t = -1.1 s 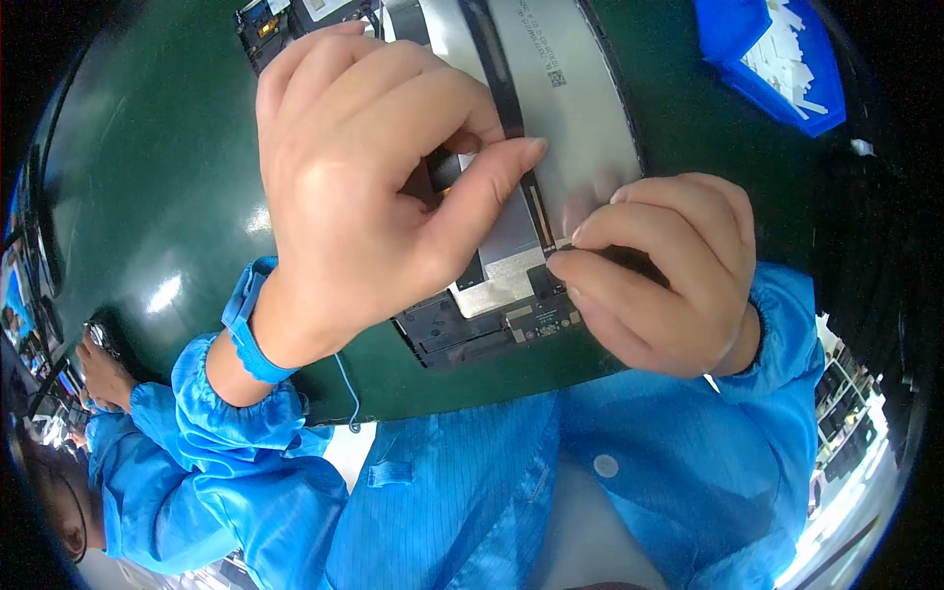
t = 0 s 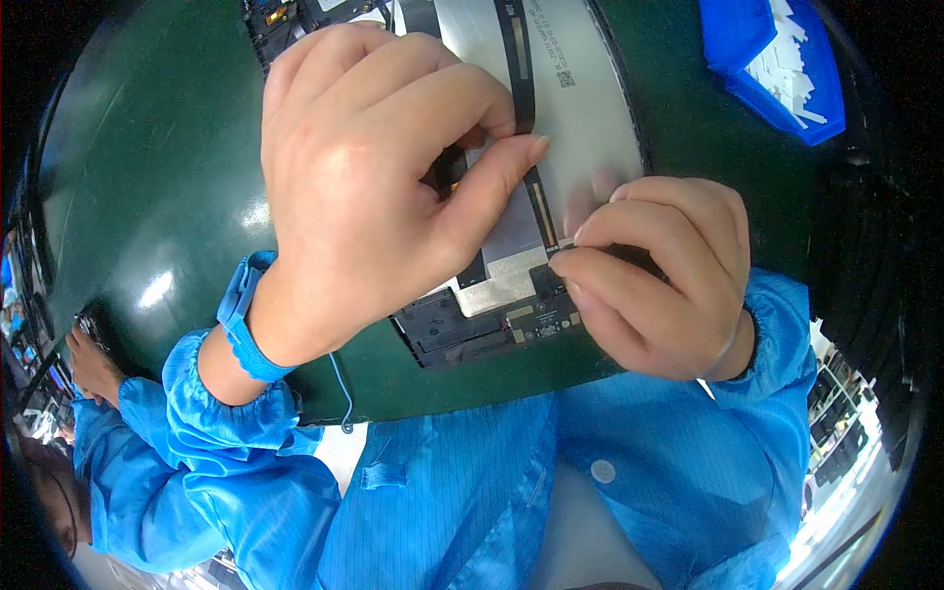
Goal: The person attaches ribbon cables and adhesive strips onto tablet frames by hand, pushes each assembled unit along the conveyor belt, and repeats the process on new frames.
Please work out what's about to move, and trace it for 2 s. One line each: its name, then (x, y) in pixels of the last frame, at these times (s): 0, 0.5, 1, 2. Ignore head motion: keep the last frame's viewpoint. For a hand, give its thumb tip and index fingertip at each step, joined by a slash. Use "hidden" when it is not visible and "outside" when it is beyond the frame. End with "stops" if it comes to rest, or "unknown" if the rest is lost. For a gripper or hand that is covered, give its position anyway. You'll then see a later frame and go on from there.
right hand: (593, 281)/(577, 257) (594, 275)/(577, 257) (588, 287)/(575, 264) (568, 278)/(580, 272)

